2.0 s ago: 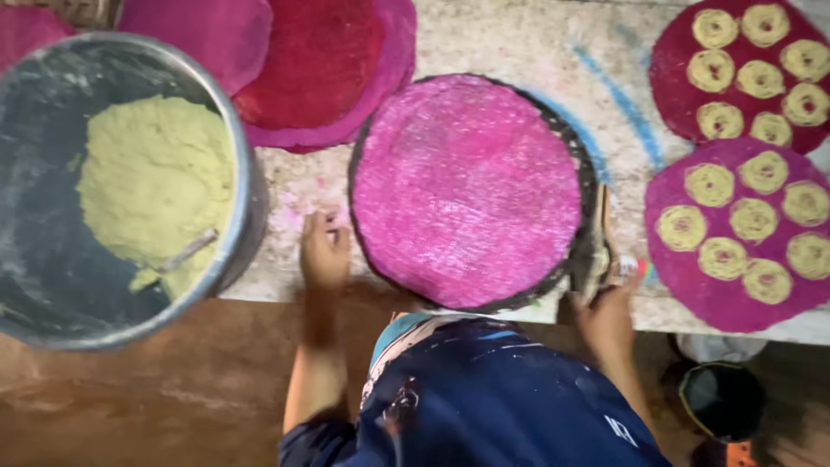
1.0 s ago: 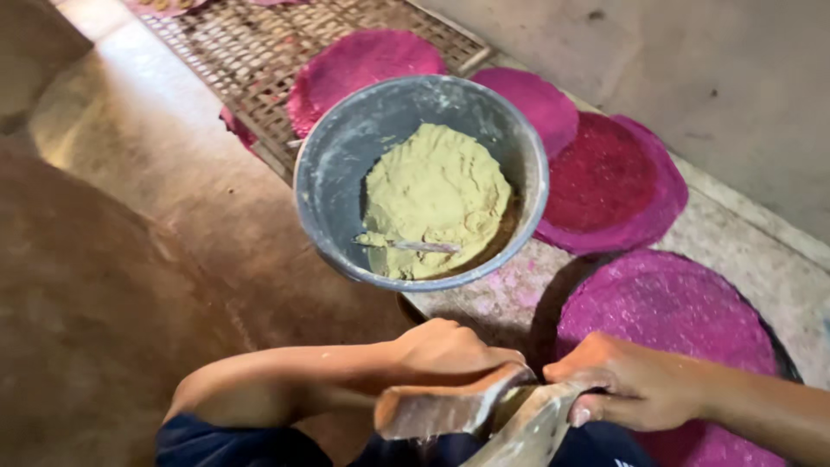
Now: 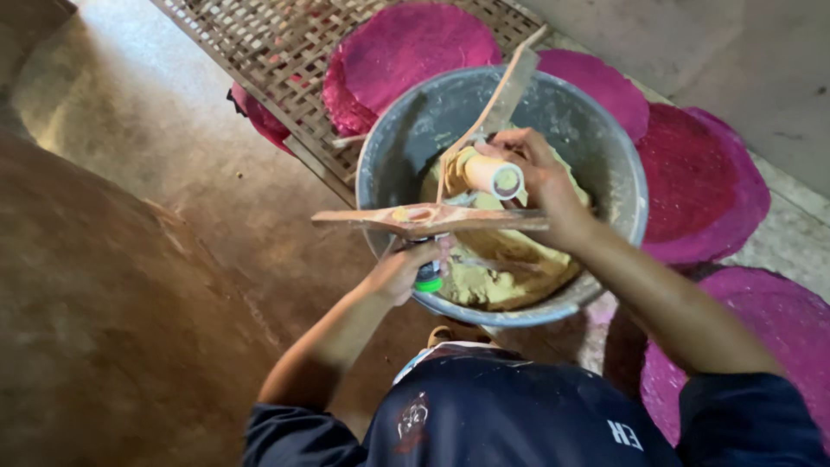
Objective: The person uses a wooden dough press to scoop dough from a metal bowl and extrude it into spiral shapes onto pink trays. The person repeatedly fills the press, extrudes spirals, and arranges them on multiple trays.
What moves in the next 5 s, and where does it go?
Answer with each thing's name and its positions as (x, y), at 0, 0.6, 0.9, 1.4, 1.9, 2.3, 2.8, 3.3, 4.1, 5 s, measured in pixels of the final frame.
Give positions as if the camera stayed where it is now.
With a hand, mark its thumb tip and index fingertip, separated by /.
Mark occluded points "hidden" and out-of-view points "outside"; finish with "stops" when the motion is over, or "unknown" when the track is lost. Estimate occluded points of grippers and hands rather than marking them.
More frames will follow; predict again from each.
wooden dough press: (447, 208) (450, 197) (456, 196) (438, 187) (403, 179) (391, 179) (391, 180) (396, 168) (429, 214) (398, 175)
thin wooden spatula: (486, 263) (486, 263) (486, 263) (486, 263) (486, 263) (471, 250) (493, 253) (523, 255) (506, 214) (488, 184)
left hand: (441, 249)/(447, 238) (466, 230)/(438, 155) (474, 230)/(434, 152) (455, 220)/(417, 149) (422, 198)/(384, 141) (410, 188)/(377, 146) (412, 188)/(378, 146) (419, 179)/(384, 129) (449, 228)/(439, 185) (434, 189)/(403, 138)
right hand: (485, 209)/(484, 153) (515, 145)/(514, 143) (491, 162)/(488, 142) (504, 170)/(495, 159) (514, 203)/(484, 190) (484, 256)/(482, 239) (461, 261)/(469, 264) (554, 267)/(532, 253) (579, 230)/(560, 218) (547, 218)/(530, 189)

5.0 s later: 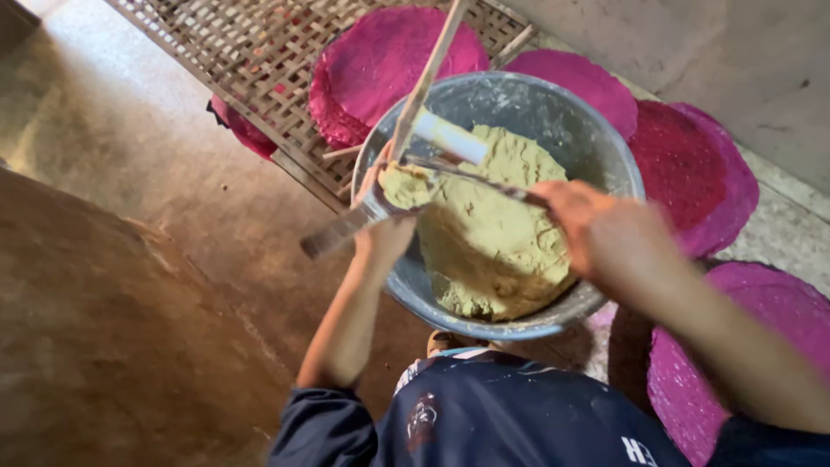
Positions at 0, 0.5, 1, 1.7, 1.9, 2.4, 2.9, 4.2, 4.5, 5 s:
wooden dough press: (402, 179) (432, 166) (465, 183) (457, 200) (418, 166) (403, 118) (673, 308) (802, 421) (799, 414) (784, 384)
thin wooden spatula: (499, 188) (504, 203) (497, 197) (552, 226) (529, 205) (483, 241) (459, 269) stops
left hand: (440, 192)/(405, 140) (448, 183)/(441, 142) (473, 199)/(466, 154) (474, 229)/(481, 170) (446, 192)/(431, 129) (416, 139)/(381, 87) (602, 356)/(638, 316) (724, 314)/(792, 290) (730, 308)/(760, 288) (694, 271)/(730, 280)
right hand: (559, 219)/(540, 188) (515, 221)/(507, 191) (525, 206)/(533, 216) (511, 235)/(507, 218) (558, 225)/(542, 204) (508, 260)/(493, 232) outside outside outside outside

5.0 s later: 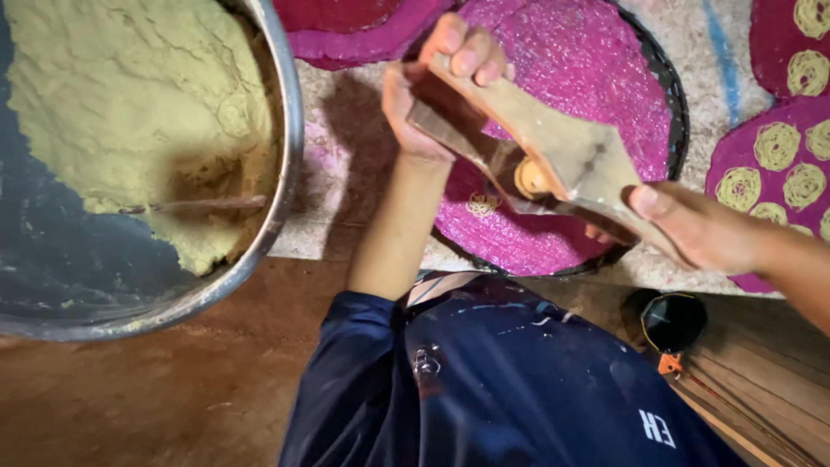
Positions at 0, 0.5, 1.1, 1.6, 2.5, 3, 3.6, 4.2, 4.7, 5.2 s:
wooden dough press: (551, 158) (534, 151) (570, 149) (624, 107) (554, 150) (521, 130) (502, 118) (526, 102) (547, 84) (515, 91)
left hand: (393, 74)/(446, 55) (369, 51)/(433, 33) (449, 75)/(501, 116) (483, 219)/(491, 180) (419, 82)/(459, 37) (369, 54)/(408, 42) (342, 17)/(381, 13) (398, 26)/(444, 24) (448, 184)/(451, 159) outside/(405, 9)
right hand: (639, 193)/(602, 232) (624, 193)/(594, 239) (665, 199)/(611, 226) (711, 187)/(609, 158) (626, 177)/(591, 225) (581, 155)/(584, 198) (576, 152)/(579, 197) (596, 137)/(582, 169) (611, 134)/(584, 160) (579, 116)/(572, 166)

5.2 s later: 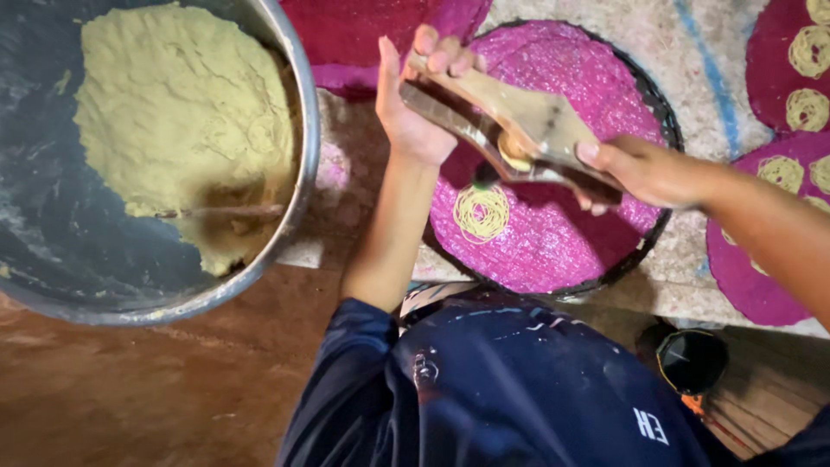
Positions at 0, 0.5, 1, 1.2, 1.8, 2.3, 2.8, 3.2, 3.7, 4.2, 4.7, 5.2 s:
wooden dough press: (521, 127) (501, 104) (499, 90) (511, 103) (504, 74) (540, 96) (554, 79) (568, 68) (576, 51) (577, 25) (677, 104) (763, 202)
yellow dough spiral: hidden hidden hidden hidden hidden hidden (523, 116) (523, 116) (523, 116) (523, 116) (519, 114) (104, 77)
left hand: (377, 40)/(423, 59) (373, 24)/(404, 39) outside/(405, 10) (387, 20)/(416, 33) (455, 92)/(471, 85) (460, 17)/(471, 8) outside/(472, 10) outside outside (517, 40)/(536, 40) (510, 120)/(521, 94) (130, 93)/(65, 46)
right hand: (582, 150)/(578, 196) (550, 126)/(563, 164) (562, 111)/(566, 145) (570, 121)/(582, 162) (556, 109)/(553, 109) (603, 109)/(592, 159) (599, 92)/(602, 124) (620, 82)/(619, 106) (624, 67)/(627, 92) (629, 62)/(631, 81) (695, 170)/(640, 181) (760, 256)/(669, 283)

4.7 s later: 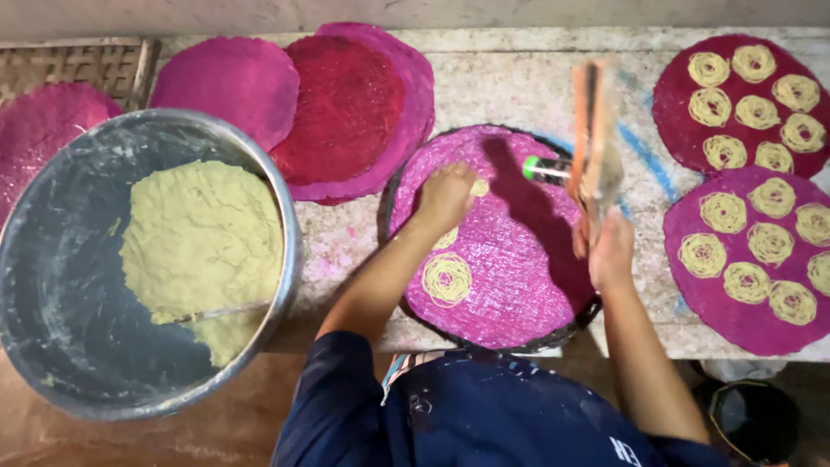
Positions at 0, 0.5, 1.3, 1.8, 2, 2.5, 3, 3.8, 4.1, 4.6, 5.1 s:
wooden dough press: (590, 162) (658, 218) (437, 241) (240, 395) (201, 414) (168, 303) (95, 310) (5, 349) (13, 348) (13, 348) (80, 333)
thin wooden spatula: (223, 311) (223, 311) (223, 311) (223, 311) (223, 311) (223, 311) (223, 311) (193, 291) (187, 283) (253, 296) (195, 279)
yellow dough spiral: (475, 187) (172, 185) hidden hidden hidden hidden hidden hidden hidden hidden hidden
left hand: (472, 193)/(476, 173) (186, 194)/(152, 170) (301, 385)/(251, 330) (250, 398)/(255, 361) (198, 373)/(224, 348) (153, 348)/(181, 313) (147, 319)/(110, 306) (49, 333)/outside (55, 331)/outside (51, 330)/outside (123, 326)/(61, 304)
right hand: (619, 208)/(585, 225) (683, 266)/(607, 296) (489, 261)/(437, 299) (264, 397)/(226, 338) (195, 413)/(207, 388) (178, 191)/(157, 206) (113, 304)/(66, 285) (222, 296)/(220, 277) (202, 279)/(209, 266) (279, 292)/(257, 293) (192, 286)/(183, 278)

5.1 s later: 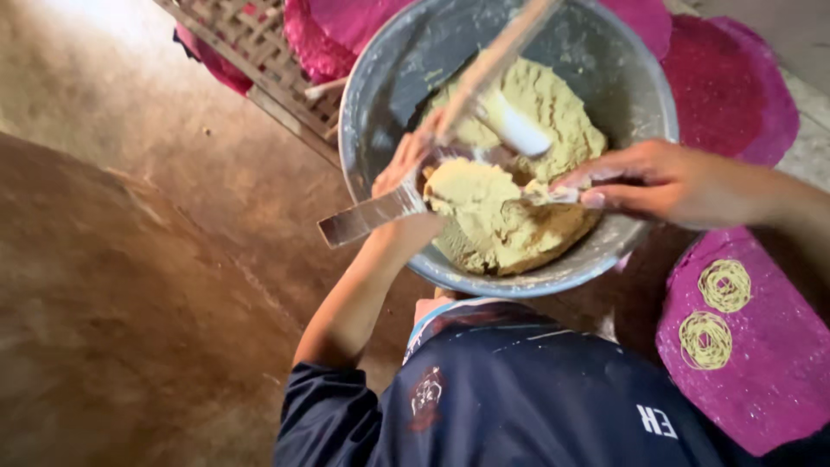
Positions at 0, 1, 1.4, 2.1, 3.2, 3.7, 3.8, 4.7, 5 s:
wooden dough press: (434, 169) (409, 172) (444, 176) (422, 106) (745, 339) (821, 404) outside outside outside
thin wooden spatula: (558, 196) (533, 163) (547, 179) (521, 156) (478, 209) stops
round pink mat: (759, 337) (759, 337) (759, 337) (759, 337) (759, 337) (759, 337) (759, 337) (778, 367) (807, 359)
left hand: (462, 188)/(453, 136) (438, 184)/(429, 140) (455, 197)/(459, 158) (451, 122)/(437, 83) (681, 357)/(698, 325) (814, 439)/outside (798, 418)/outside (698, 305)/(692, 252) (788, 213)/outside
right hand: (586, 203)/(557, 188) (609, 181)/(588, 167) (495, 194)/(493, 182) (530, 181)/(516, 149) outside outside outside/(768, 441) outside/(793, 440) outside/(795, 439)

